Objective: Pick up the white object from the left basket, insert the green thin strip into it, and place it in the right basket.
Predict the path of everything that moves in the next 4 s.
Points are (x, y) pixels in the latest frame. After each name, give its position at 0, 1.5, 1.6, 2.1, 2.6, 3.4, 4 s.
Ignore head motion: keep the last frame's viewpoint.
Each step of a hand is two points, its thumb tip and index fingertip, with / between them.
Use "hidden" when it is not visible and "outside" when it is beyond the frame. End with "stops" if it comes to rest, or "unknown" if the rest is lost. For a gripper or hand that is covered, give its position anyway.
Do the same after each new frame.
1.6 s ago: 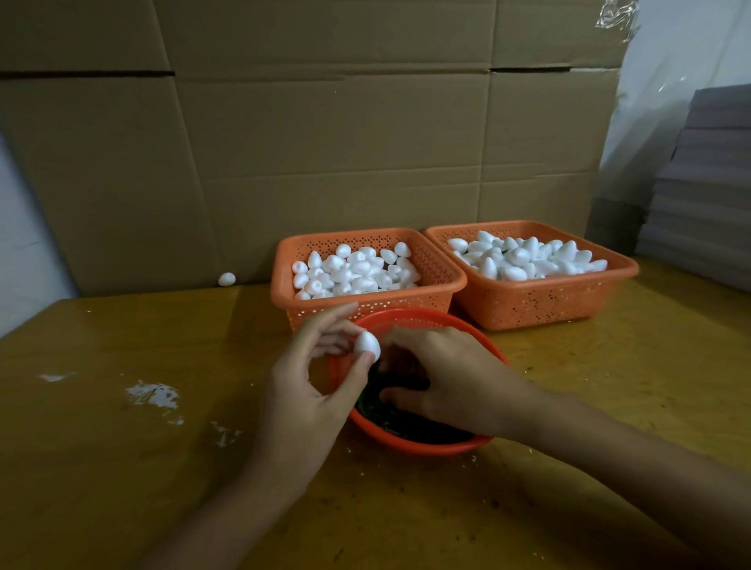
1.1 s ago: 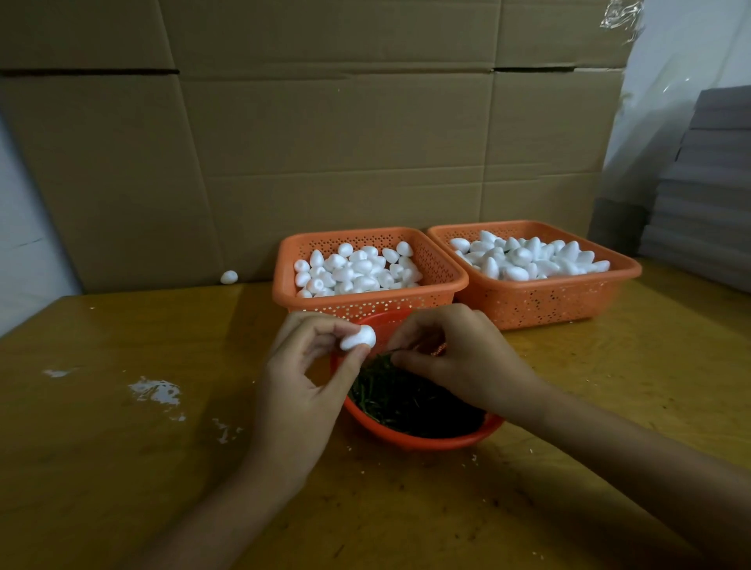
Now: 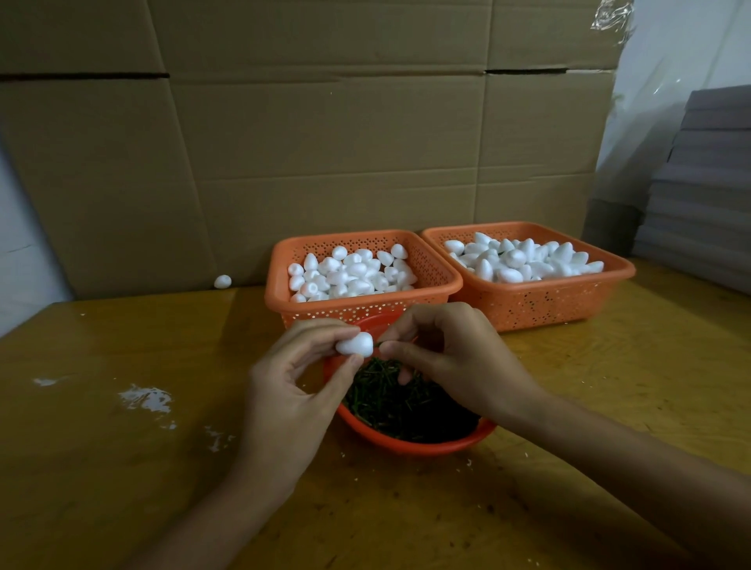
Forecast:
white foam egg: hidden hidden hidden (358, 220) (365, 350) (348, 361) (353, 344)
thin green strip: hidden hidden hidden hidden hidden (389, 374) (390, 332)
left hand: (361, 363)/(358, 331) (373, 368)/(385, 368) (371, 366)/(384, 364) (362, 360)/(353, 316) (374, 359)/(378, 336) (374, 363)/(339, 342) (355, 344)/(349, 326)
right hand: (384, 349)/(386, 349) (364, 295)/(359, 289) (364, 295)/(356, 286) (349, 226)/(384, 240) (367, 331)/(378, 380) (405, 367)/(391, 361) (408, 339)/(408, 332)

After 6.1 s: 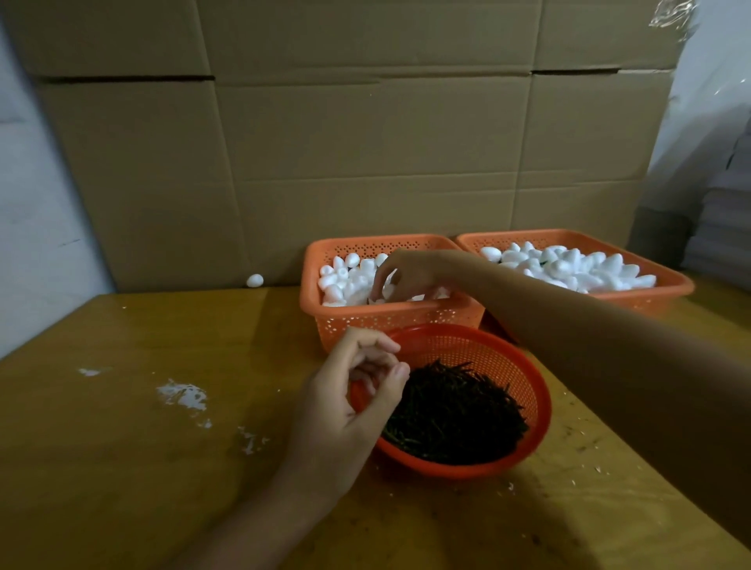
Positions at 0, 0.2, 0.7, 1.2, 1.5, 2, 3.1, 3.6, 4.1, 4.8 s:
white foam egg: hidden hidden (405, 346) (395, 349) (391, 350) (385, 348) (386, 346) (404, 322) hidden hidden
thin green strip: hidden hidden hidden hidden hidden (412, 370) (407, 345) (427, 325) hidden hidden
left hand: (401, 368)/(399, 354) (402, 364)/(396, 346) (402, 367)/(399, 314) (401, 355)/(401, 337) (393, 362)/(400, 339) (392, 353)/(393, 337) (388, 351)/(384, 333) (392, 354)/(377, 301) (394, 355)/(403, 343) (394, 360)/(403, 354)
right hand: (390, 302)/(375, 295) (394, 284)/(384, 268) (408, 351)/(408, 336) (415, 396)/(410, 375) (416, 418)/(409, 411) (417, 356)/(413, 362) (420, 345)/(416, 339) (431, 327)/(441, 317) (512, 221)/(517, 219) (405, 304)/(393, 298)

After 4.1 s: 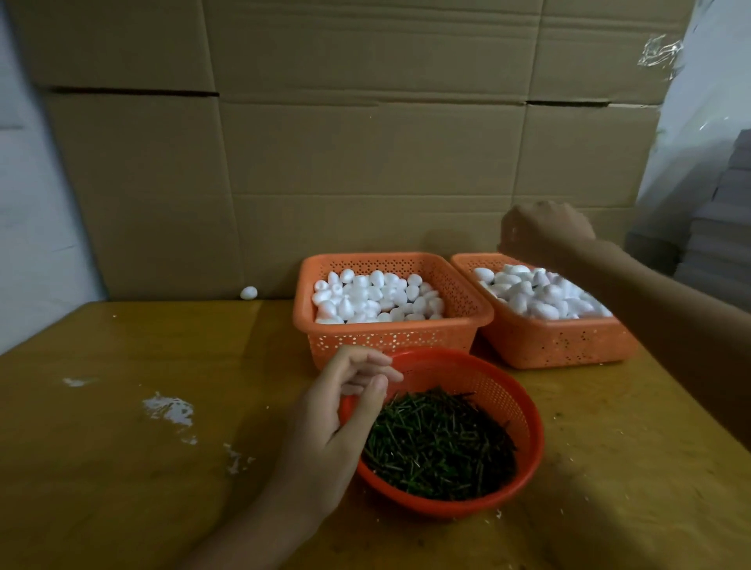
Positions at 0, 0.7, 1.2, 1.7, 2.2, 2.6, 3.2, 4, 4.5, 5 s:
thin green strip: hidden hidden hidden hidden (441, 413) (423, 365) (417, 363) (419, 354) (408, 362) (408, 363)
left hand: (385, 377)/(394, 365) (385, 382)/(394, 376) (393, 387)/(382, 327) (391, 383)/(393, 355) (393, 389)/(383, 331) (386, 383)/(387, 355) (386, 381)/(389, 352) (389, 383)/(392, 357) stops
right hand: (505, 245)/(510, 242) (398, 322)/(387, 316) (386, 378)/(384, 366) (431, 452)/(417, 417) (436, 402)/(420, 387) (435, 368)/(417, 363) (434, 366)/(418, 373) (424, 365)/(416, 358) (413, 367)/(396, 358) (414, 373)/(396, 338)

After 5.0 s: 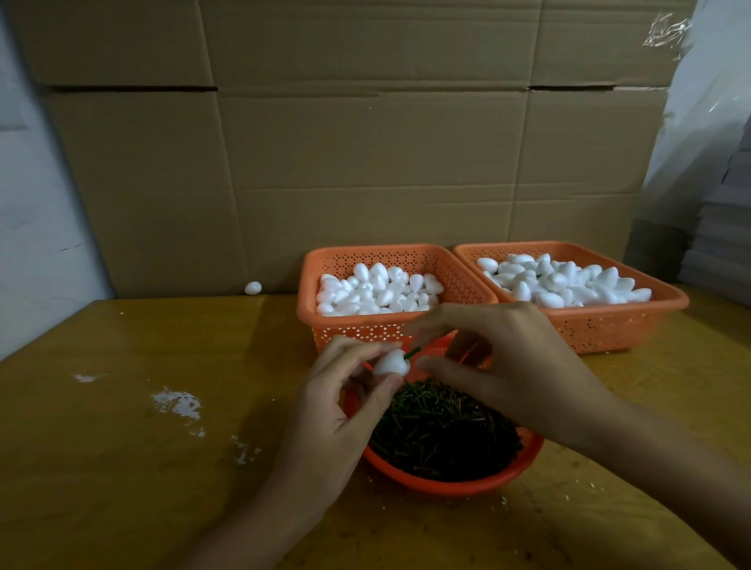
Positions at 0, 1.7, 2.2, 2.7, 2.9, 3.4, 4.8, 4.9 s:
white foam egg: (392, 364) hidden (555, 265) stops
white foam egg: hidden hidden hidden hidden (383, 256) (388, 359) (383, 362) (383, 364)
left hand: (397, 372)/(401, 344) (411, 385)/(423, 374) (434, 409)/(442, 402) (389, 370)/(382, 324) (376, 357)/(330, 291) (382, 360)/(384, 341) (377, 360)/(386, 344) (378, 359)/(388, 345)
right hand: (418, 363)/(400, 328) (534, 240)/(549, 212) unknown

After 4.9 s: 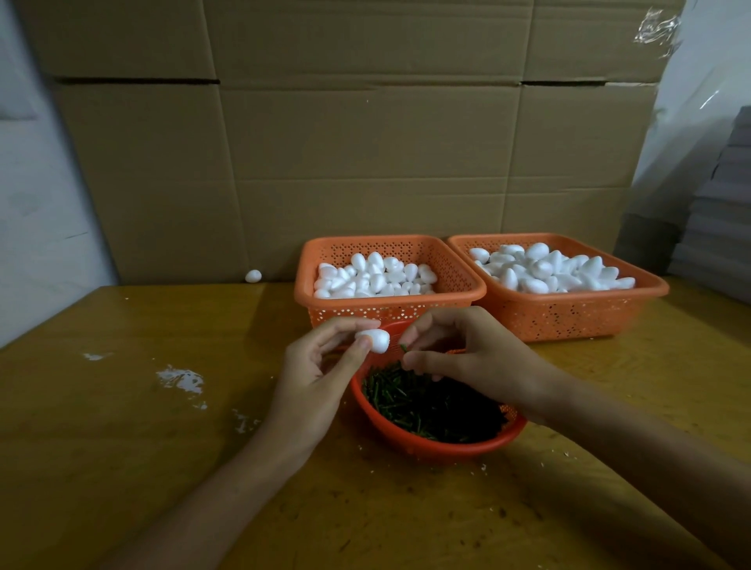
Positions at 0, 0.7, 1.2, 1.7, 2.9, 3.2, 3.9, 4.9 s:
left hand: (368, 336)/(378, 324) (369, 338)/(375, 323) (372, 342)/(376, 322) (380, 349)/(385, 327) (385, 355)/(384, 326) (375, 347)/(377, 327) (383, 348)/(381, 316) (367, 334)/(381, 324)
right hand: (409, 363)/(405, 348) (412, 347)/(410, 342) (415, 337)/(419, 334) (416, 344)/(409, 339) (445, 224)/(442, 231) (360, 299)/(360, 296) (374, 345)/(385, 335) (417, 353)/(404, 353)

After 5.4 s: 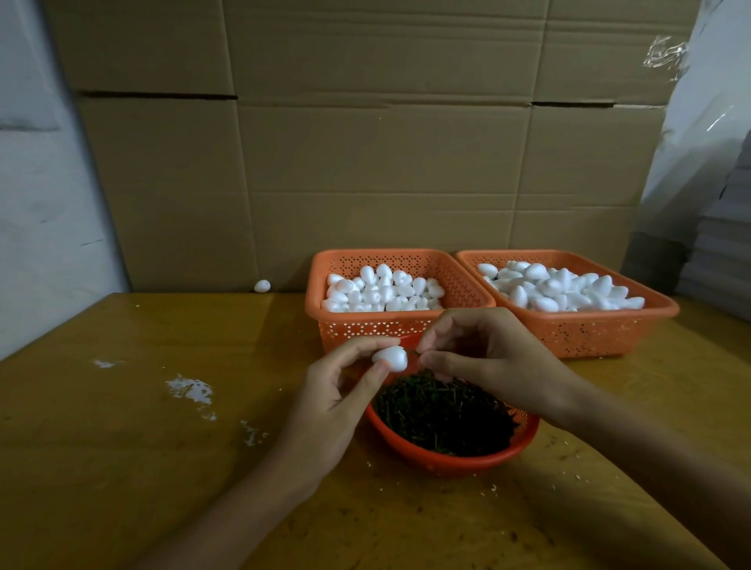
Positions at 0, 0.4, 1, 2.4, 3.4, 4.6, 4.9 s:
left hand: (388, 358)/(400, 339) (396, 362)/(402, 344) (400, 374)/(406, 356) (396, 366)/(402, 357) (393, 366)/(399, 360) (408, 371)/(412, 357) (393, 350)/(401, 369)
right hand: (426, 361)/(421, 353) (420, 366)/(417, 358) (420, 380)/(416, 341) (549, 285)/(548, 257) (392, 305)/(387, 295) (417, 371)/(408, 367) (406, 417)/(398, 393)

